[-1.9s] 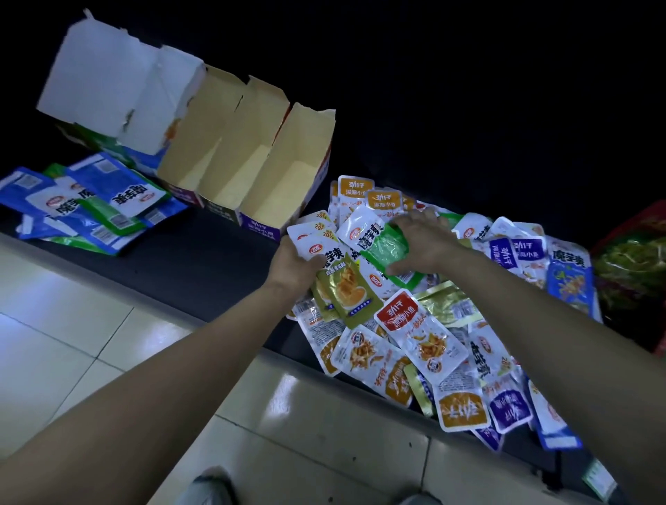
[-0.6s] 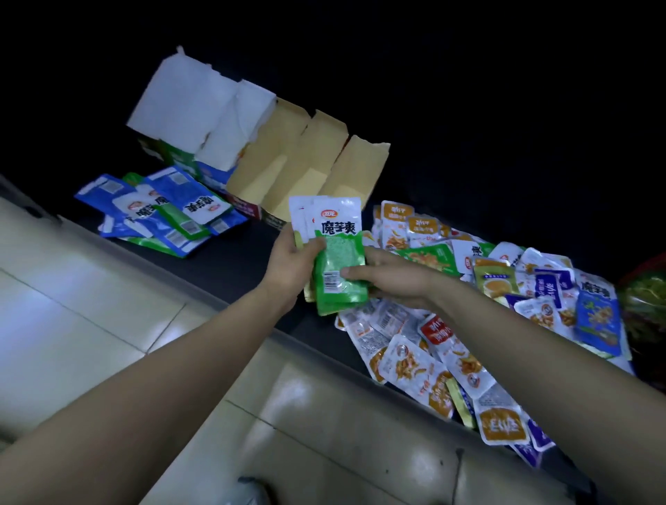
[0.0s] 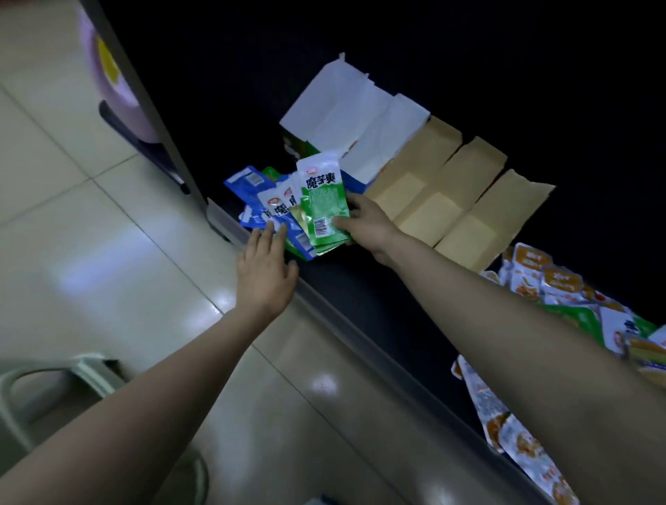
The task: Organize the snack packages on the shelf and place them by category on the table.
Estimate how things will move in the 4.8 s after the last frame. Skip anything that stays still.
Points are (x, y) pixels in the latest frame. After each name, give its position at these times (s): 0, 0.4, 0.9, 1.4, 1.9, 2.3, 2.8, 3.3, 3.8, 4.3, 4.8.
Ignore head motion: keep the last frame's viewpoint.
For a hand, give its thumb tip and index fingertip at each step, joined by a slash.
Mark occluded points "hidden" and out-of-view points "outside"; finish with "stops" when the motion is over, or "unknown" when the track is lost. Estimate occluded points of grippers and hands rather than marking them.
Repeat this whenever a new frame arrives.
green snack packet with barcode: (325, 200) (308, 202) stops
green snack packet with food picture: (567, 321) (567, 321) (567, 321) (564, 351) (574, 324) (579, 343) (613, 358) (621, 377) (618, 411) (610, 411) hidden
blue-and-white snack packet: outside outside outside outside outside outside outside outside (640, 397) (635, 397) (633, 394)
left hand: (292, 257)/(281, 220) (307, 259)/(302, 238) (480, 364)/(474, 322) (498, 360)/(508, 330) (538, 348)/(510, 323) (572, 345)/(559, 332) (616, 355)/(593, 318) (622, 373)/(587, 334) (658, 389)/(642, 372) (659, 389)/(638, 366) (652, 388)/(632, 366)
right hand: (333, 220)/(337, 199) (359, 242)/(350, 220) (526, 364)/(523, 327) (562, 367)/(564, 315) (594, 321)/(582, 314) outside outside outside outside outside outside

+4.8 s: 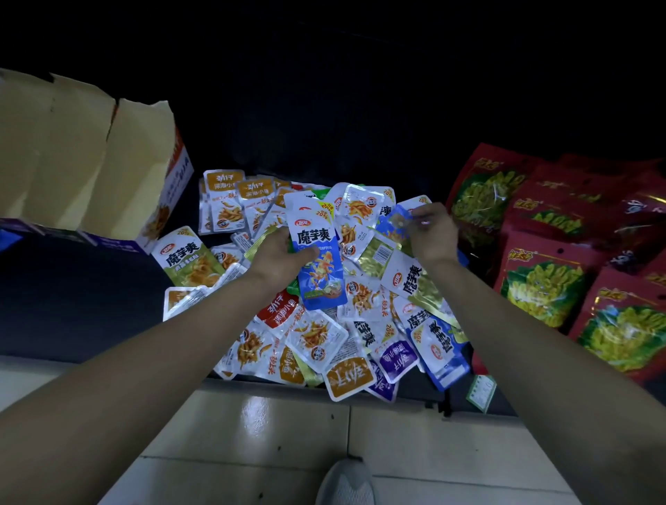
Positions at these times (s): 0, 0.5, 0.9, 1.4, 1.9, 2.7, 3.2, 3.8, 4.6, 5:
blue-and-white snack packet: (317, 257) (316, 260) (316, 259) (314, 260) (311, 258) (96, 303) outside hidden hidden hidden
blue-and-white snack packet: (391, 219) (386, 218) (387, 219) (383, 216) (417, 191) (136, 224) (4, 220) outside outside outside
left hand: (317, 246)/(310, 235) (317, 247)/(310, 237) (317, 247)/(309, 236) (315, 248)/(309, 239) (310, 238)/(296, 226) (91, 229)/(101, 228) outside outside (138, 223)/(155, 215) (307, 297)/(325, 250)
right hand: (408, 221)/(413, 215) (398, 220)/(403, 221) (381, 226)/(389, 214) (382, 233)/(387, 221) (458, 172)/(456, 169) (109, 261)/(118, 237) outside outside (226, 229)/(201, 227) (358, 288)/(365, 248)

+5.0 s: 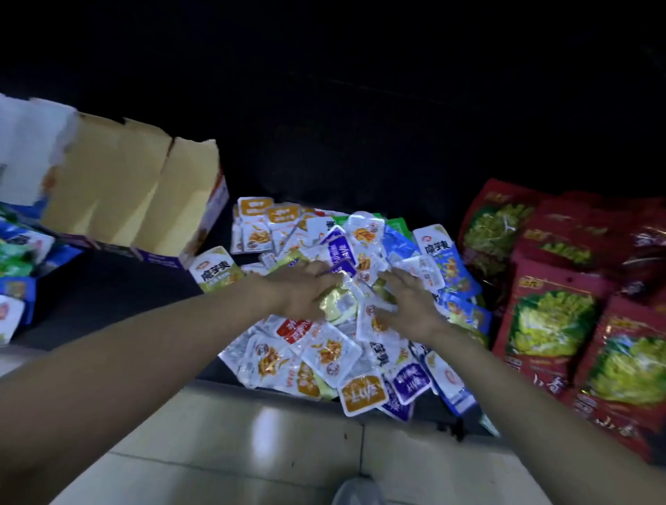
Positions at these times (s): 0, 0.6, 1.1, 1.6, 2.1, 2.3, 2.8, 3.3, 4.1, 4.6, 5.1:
blue-and-white snack packets: (445, 260) (445, 260) (434, 252) (428, 240) (483, 208) (420, 243) (410, 257) (407, 260) (399, 249) (331, 264) (330, 270)
red-and-white snack packet: (418, 273) (418, 273) (418, 273) (416, 264) (445, 227) (392, 258) (324, 250) (333, 246) (309, 244) stops
blue snack packet with barcode: (399, 244) (399, 244) (399, 244) (399, 244) (399, 244) (399, 244) (399, 244) (399, 244) (399, 244) (399, 244) (413, 222)
left hand: (326, 314)/(344, 271) (359, 316)/(383, 278) (341, 312)/(361, 281) (339, 309)/(359, 280) (334, 299)/(351, 277) (360, 252)/(357, 221) (312, 260)/(307, 228) (330, 295)/(342, 248) (368, 267)/(370, 268) (320, 260)/(315, 252) (320, 266)/(315, 260)
right hand: (373, 308)/(381, 271) (414, 293)/(446, 265) (433, 275)/(447, 269) (420, 251)/(426, 249) (468, 220)/(494, 221) (412, 244)/(410, 249) (405, 258)/(408, 260) (402, 260)/(406, 263) (398, 249)/(398, 232) (404, 251)/(420, 229) (441, 233)/(449, 240)

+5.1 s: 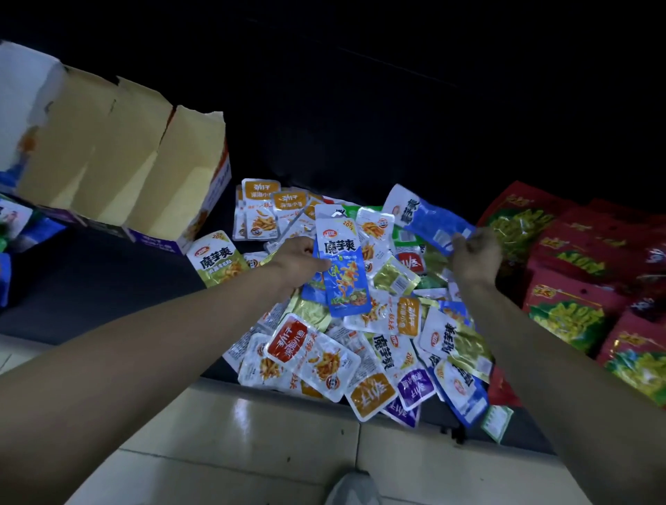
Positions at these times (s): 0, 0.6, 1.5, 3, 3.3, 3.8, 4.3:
blue-and-white snack packets: (342, 267) (352, 261) (341, 299) (184, 217) (1, 268) outside hidden
blue snack packet with barcode: (429, 221) (403, 253) (359, 276) (227, 162) (139, 241) outside outside
gold snack packet with barcode: (455, 343) (456, 337) (458, 327) (222, 242) (56, 257) outside outside
left hand: (331, 261)/(325, 254) (333, 251)/(323, 250) (363, 270)/(358, 257) (236, 229)/(241, 207) (52, 224)/(76, 243) outside outside
right hand: (457, 234)/(465, 242) (409, 282)/(428, 260) (456, 301)/(454, 292) (244, 236)/(255, 209) (96, 263)/(96, 240) outside outside

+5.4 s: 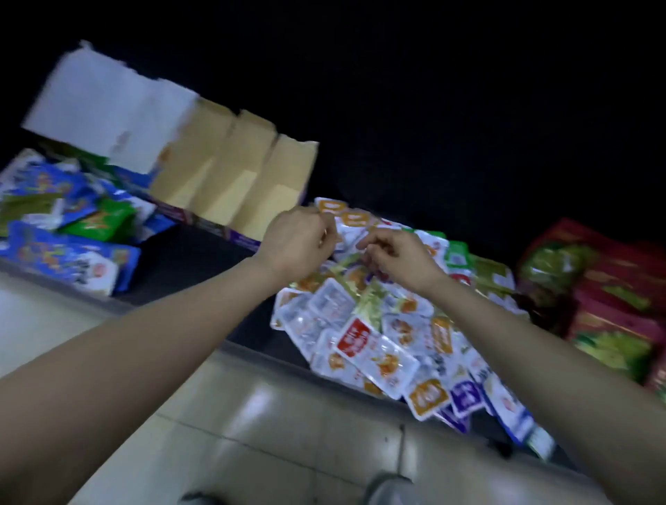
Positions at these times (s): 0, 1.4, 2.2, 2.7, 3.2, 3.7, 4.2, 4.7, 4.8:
blue-and-white snack packet: hidden hidden (453, 346) (420, 287) (414, 264) (408, 264) (430, 266) (424, 262) (422, 259)
gold snack packet with food picture: hidden (518, 321) (486, 311) (495, 311) (435, 301) (417, 311) (416, 333) (399, 342) (398, 339)
blue-and-white snack packet: hidden (512, 370) (512, 370) (512, 370) (512, 370) (498, 380) (478, 325) (464, 321) (463, 318)
purple-and-white snack packet: hidden hidden hidden hidden (502, 327) (502, 327) (502, 327) (489, 328) (486, 323)
left hand: (330, 235)/(328, 236) (399, 340)/(410, 317) (446, 339)/(435, 322) (410, 281)/(405, 269) (426, 278)/(416, 279) (412, 294)/(400, 284) (441, 299)/(429, 286) (425, 307)/(409, 277) (422, 305)/(407, 277)
right hand: (374, 248)/(359, 251) (470, 339)/(507, 330) (475, 340)/(501, 325) (479, 326)/(491, 322) (432, 315)/(432, 304) (471, 340)/(500, 340) (445, 307)/(447, 307) (482, 346)/(501, 324) (480, 335)/(497, 324)

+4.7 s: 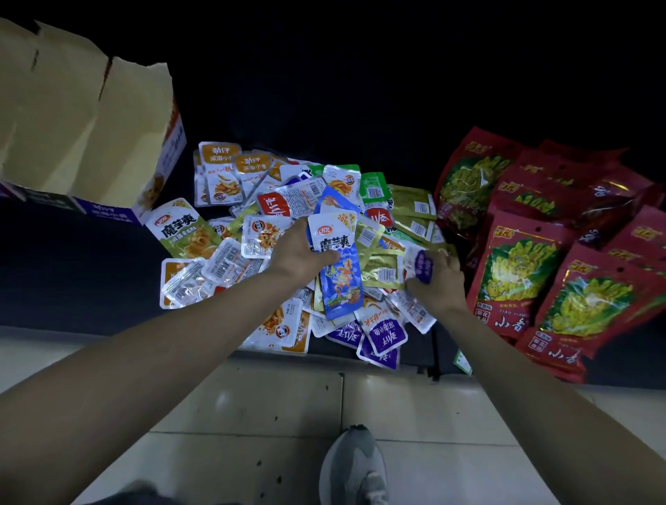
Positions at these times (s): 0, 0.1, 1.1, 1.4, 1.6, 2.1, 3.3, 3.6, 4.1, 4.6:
blue-and-white snack packet: (333, 201) (331, 199) (290, 188) (292, 188) (292, 188) (293, 187) hidden hidden hidden hidden
gold snack packet with food picture: (318, 294) (317, 291) (299, 206) (304, 206) (304, 206) (306, 207) hidden hidden hidden hidden
blue-and-white snack packet: (337, 264) (336, 262) (292, 255) (292, 254) (292, 255) (292, 255) outside outside outside outside
gold snack packet with barcode: (366, 237) (366, 237) (361, 237) (394, 237) (382, 248) (423, 219) outside outside outside outside
blue-and-white snack packet: hidden hidden hidden (427, 202) (418, 218) (401, 198) outside outside hidden hidden
left hand: (340, 251)/(321, 221) (337, 250)/(320, 222) (298, 241)/(285, 215) (300, 241)/(287, 216) (301, 240)/(286, 217) (301, 240)/(289, 216) outside outside outside outside
right hand: (410, 280)/(427, 254) (406, 269)/(423, 255) (359, 242)/(377, 249) (415, 233)/(423, 235) (405, 250)/(424, 243) (419, 227)/(420, 224) outside outside outside outside

